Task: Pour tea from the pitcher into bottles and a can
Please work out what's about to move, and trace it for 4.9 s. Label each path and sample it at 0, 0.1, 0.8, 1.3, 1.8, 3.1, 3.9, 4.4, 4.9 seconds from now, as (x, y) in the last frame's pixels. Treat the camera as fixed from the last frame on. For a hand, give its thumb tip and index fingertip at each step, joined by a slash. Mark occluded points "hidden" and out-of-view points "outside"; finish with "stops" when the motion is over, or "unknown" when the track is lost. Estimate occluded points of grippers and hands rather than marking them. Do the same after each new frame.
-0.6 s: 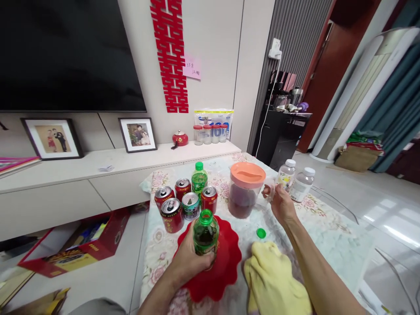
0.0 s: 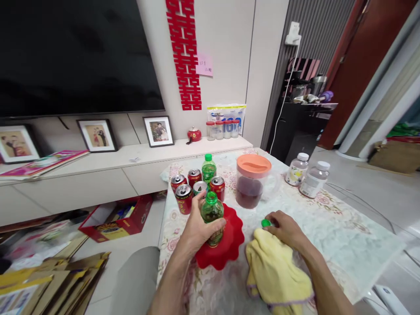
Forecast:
green plastic bottle: (213, 217) (212, 217) (215, 215) (217, 212) stops
green bottle cap: (266, 223) (265, 223) (225, 196) (211, 193) (202, 198) (202, 198) (205, 198) (202, 199) (201, 199)
left hand: (224, 218)/(206, 193) (224, 213)/(204, 192) (222, 218)/(208, 205) stops
right hand: (264, 224)/(267, 223) (265, 226)/(267, 224) (230, 201)/(228, 195) (217, 197)/(217, 190) (214, 199)/(208, 201) (216, 200)/(207, 201) (214, 200)/(217, 201) (215, 199)/(210, 201) (214, 198)/(206, 200)

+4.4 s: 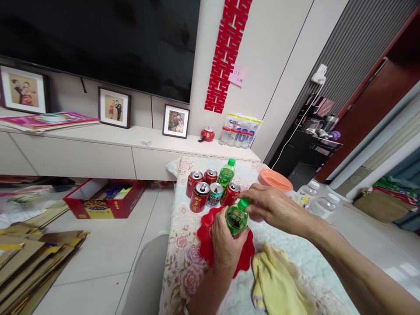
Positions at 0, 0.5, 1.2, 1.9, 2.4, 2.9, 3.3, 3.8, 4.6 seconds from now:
right hand: (247, 206)/(240, 206) (247, 204)/(237, 204) (240, 205)/(242, 203) (247, 206)/(236, 207) (240, 210)/(240, 203) (247, 208)/(239, 204) (251, 210)/(242, 207) (250, 209)/(241, 207) (237, 209)/(248, 209)

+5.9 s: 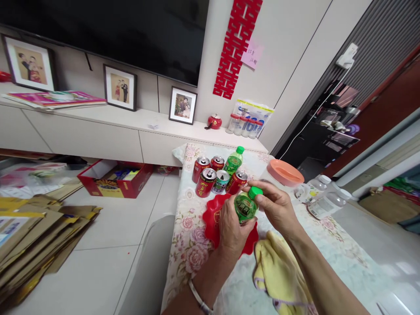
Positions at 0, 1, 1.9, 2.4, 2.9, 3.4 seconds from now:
green plastic bottle: (245, 208) (238, 211) (240, 212) (243, 211) (246, 216) (245, 218)
green bottle cap: (255, 192) (239, 184) (241, 183) (253, 194) (253, 195) hidden
yellow cloth: (280, 273) (280, 273) (280, 264) (291, 220) (281, 227) (303, 218)
left hand: (248, 216)/(238, 195) (247, 211)/(237, 201) (250, 214)/(240, 206) (259, 226)/(244, 199) (258, 228)/(244, 199) (256, 229)/(244, 202)
right hand: (254, 195)/(249, 184) (269, 225)/(265, 217) (278, 250)/(271, 239) (272, 210)/(275, 190) (271, 202)/(257, 200) (286, 199)/(270, 194)

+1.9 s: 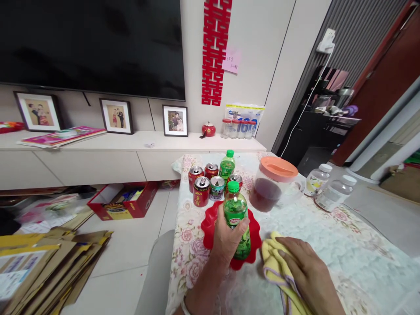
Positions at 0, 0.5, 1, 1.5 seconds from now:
green plastic bottle: (236, 217) (239, 215) (242, 220) (244, 222)
green bottle cap: (233, 186) (247, 195) (247, 196) hidden
yellow cloth: (281, 267) (269, 219) (268, 228) (279, 216)
left hand: (245, 218)/(235, 210) (256, 229)/(239, 202) (255, 231)/(239, 203) (256, 232)/(241, 205)
right hand: (282, 252)/(274, 241) (262, 211)/(264, 189) (263, 202)/(252, 202) (272, 197)/(260, 193)

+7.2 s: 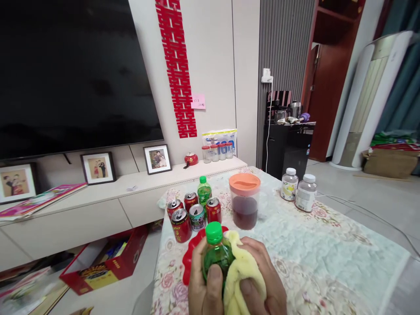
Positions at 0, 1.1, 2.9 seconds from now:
green plastic bottle: (217, 261) (231, 245) (236, 242)
green bottle cap: (214, 231) (224, 211) (227, 223)
yellow cloth: (241, 276) (259, 272) (258, 262)
left hand: (208, 256)/(210, 234) (234, 233)/(222, 217) (246, 252)/(234, 225)
right hand: (246, 275)/(238, 246) (253, 233)/(243, 239) (261, 252)/(256, 232)

